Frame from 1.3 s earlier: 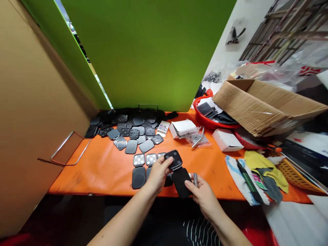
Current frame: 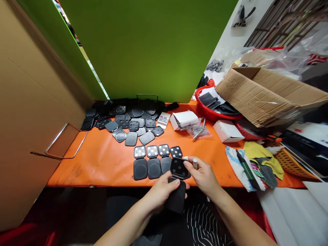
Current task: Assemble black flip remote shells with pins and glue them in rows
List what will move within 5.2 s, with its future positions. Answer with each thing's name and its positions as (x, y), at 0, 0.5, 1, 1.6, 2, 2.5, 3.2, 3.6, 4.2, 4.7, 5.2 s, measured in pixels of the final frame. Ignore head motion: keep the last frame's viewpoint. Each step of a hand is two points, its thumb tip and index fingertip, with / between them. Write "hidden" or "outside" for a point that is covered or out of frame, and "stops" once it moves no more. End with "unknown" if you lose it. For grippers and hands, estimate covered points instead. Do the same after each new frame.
black flip remote shell: (177, 183) (178, 179) (170, 175) (171, 172) (169, 172) (170, 171) (172, 177) (170, 177) (172, 173) (173, 175) (167, 174)
slim silver metal hand tool: (196, 165) (196, 160) (187, 159) hidden hidden hidden (176, 174) (179, 170) hidden hidden (177, 176)
left hand: (183, 180)/(182, 176) (182, 184)/(179, 163) (175, 178)/(174, 168) (172, 181)/(171, 162) (173, 182)/(169, 159) (171, 183)/(168, 159) (179, 183)/(175, 165) (175, 176)/(175, 168) (175, 180)/(175, 164) (175, 184)/(172, 162) (172, 173)/(173, 173)
right hand: (184, 162)/(182, 161) (185, 155)/(184, 158) (185, 159)/(180, 160) (170, 173)/(172, 171) (170, 172)/(169, 176) (171, 177)/(171, 178) (175, 172)/(174, 178) (179, 167)/(176, 174) (172, 175)/(174, 183) (173, 179)/(175, 182) (178, 170)/(179, 181)

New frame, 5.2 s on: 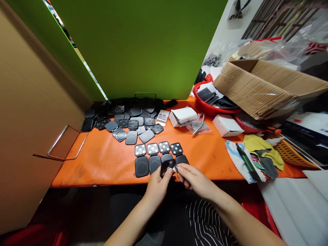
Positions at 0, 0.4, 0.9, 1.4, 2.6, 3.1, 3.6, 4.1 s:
black flip remote shell: (168, 169) (174, 177) (170, 172) hidden (171, 177) (189, 181) (201, 155) (191, 152)
slim silver metal hand tool: (177, 171) (177, 171) (177, 170) hidden (184, 189) (197, 197) (209, 161) (204, 155)
left hand: (172, 168)/(174, 168) (171, 181)/(180, 167) (173, 172)/(175, 166) (173, 185)/(177, 172) (170, 180)/(174, 173) (181, 186)/(186, 180) (198, 162)/(193, 150) (191, 178)/(193, 159)
right hand: (178, 165)/(180, 175) (178, 167)/(181, 178) (178, 164)/(176, 174) (173, 176)/(178, 184) (175, 175)/(177, 185) (186, 170)/(189, 182) (201, 158)/(202, 164) (197, 153)/(198, 157)

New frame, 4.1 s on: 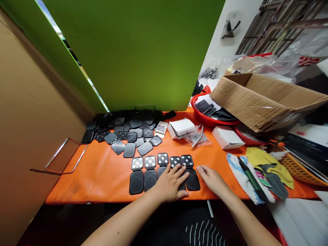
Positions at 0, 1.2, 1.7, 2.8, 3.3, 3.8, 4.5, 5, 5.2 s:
black flip remote shell: (149, 145) (165, 173) (174, 177) (177, 181) (178, 184) (176, 193) (177, 192) (165, 188) (169, 195)
slim silver metal hand tool: (203, 171) (197, 177) (181, 176) hidden hidden (181, 180) (185, 188) (175, 189) (174, 190)
left hand: (189, 197)/(191, 175) (171, 172)/(171, 166) (179, 189)/(180, 169) (178, 192)/(177, 169) (179, 196)/(178, 171) (183, 194)/(176, 173) (175, 208)/(180, 183) (170, 189)/(173, 183) (169, 199)/(177, 189)
right hand: (196, 169)/(197, 173) (197, 169)/(190, 165) (180, 177)/(177, 180) (177, 186)/(179, 190) (176, 187)/(179, 191) (183, 176)/(180, 185) (177, 185)/(186, 196) (174, 182)/(178, 196) (174, 188)/(179, 202)

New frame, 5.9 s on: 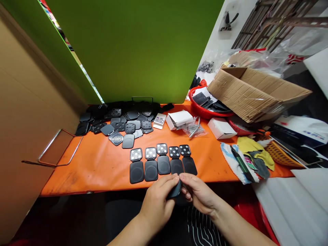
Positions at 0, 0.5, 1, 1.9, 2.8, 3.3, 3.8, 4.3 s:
black flip remote shell: (175, 189) (163, 167) (176, 181) (200, 162) (198, 154) stops
black flip remote shell: (129, 136) (129, 136) (129, 136) (129, 136) (127, 131) (130, 127) (167, 161) (175, 166)
slim silver metal hand tool: (177, 178) (177, 182) (185, 184) (209, 164) (200, 159) (192, 159) (187, 147) (190, 146)
left hand: (169, 193)/(182, 180) (167, 165)/(168, 169) (176, 185)/(182, 176) (205, 180)/(203, 160) (136, 136)/(130, 130) (130, 133)/(129, 128) (171, 159)/(170, 152) (180, 169)/(181, 165)
right hand: (178, 175)/(181, 186) (172, 171)/(172, 181) (177, 169)/(180, 178) (203, 162)/(205, 165) (198, 159)/(193, 155) (190, 161)/(187, 157) (182, 144)/(182, 153) (182, 142)/(187, 151)

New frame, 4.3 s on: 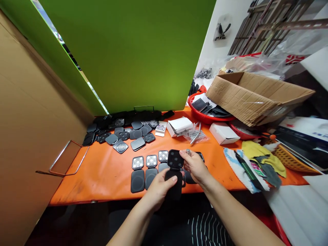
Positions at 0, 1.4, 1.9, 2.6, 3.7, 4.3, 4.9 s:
black flip remote shell: (174, 174) (166, 173) (169, 171) (173, 169) (201, 192) (184, 185) (171, 183)
slim silver metal hand tool: (188, 154) (184, 163) (174, 165) (180, 170) (213, 196) (192, 182) (176, 171)
left hand: (179, 177)/(180, 173) (170, 180)/(169, 167) (176, 184)/(172, 164) (175, 180)/(172, 159) (215, 205)/(209, 189) (192, 198)/(189, 175) (175, 177)/(178, 173)
right hand: (180, 150)/(186, 159) (184, 156)/(178, 159) (174, 165)/(172, 168) (173, 173)/(176, 172) (206, 205)/(209, 200) (186, 189)/(187, 194) (174, 166)/(172, 177)

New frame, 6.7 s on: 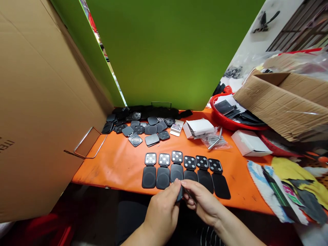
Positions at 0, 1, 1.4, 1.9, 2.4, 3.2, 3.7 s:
black flip remote shell: (180, 193) (178, 186) (169, 179) (133, 183) (137, 170) stops
slim silver metal hand tool: hidden (187, 193) (189, 178) (186, 188) (182, 178) (190, 178) (182, 185)
left hand: (172, 201)/(184, 182) (179, 191)/(184, 181) (171, 177)/(173, 173) (139, 174)/(133, 164) (140, 159)/(137, 150) (185, 183)/(189, 182) (176, 188)/(177, 194)
right hand: (181, 182)/(185, 192) (181, 181)/(183, 190) (187, 170)/(187, 180) (185, 178)/(182, 190) (184, 180)/(178, 178) (190, 182)/(187, 178) (182, 192)/(180, 184)

